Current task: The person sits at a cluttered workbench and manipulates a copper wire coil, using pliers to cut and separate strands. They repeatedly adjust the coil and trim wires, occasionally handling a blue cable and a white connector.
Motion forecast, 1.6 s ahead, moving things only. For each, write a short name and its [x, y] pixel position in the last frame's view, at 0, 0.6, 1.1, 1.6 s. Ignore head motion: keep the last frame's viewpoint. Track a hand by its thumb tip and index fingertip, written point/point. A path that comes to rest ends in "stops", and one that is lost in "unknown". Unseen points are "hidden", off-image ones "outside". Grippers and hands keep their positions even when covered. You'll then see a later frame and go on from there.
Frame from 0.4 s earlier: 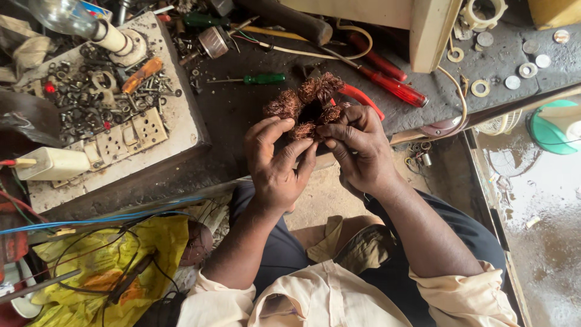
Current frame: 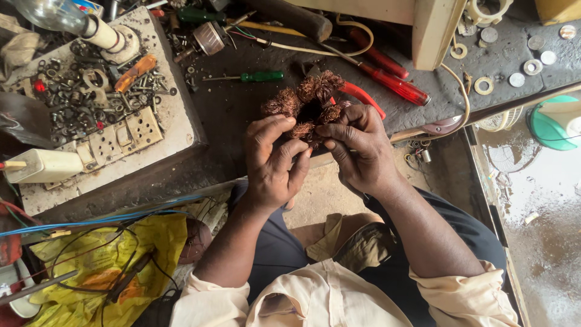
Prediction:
left hand: [310, 150]/[303, 145] [311, 151]/[307, 145] [301, 158]/[296, 153] [310, 154]/[304, 148]

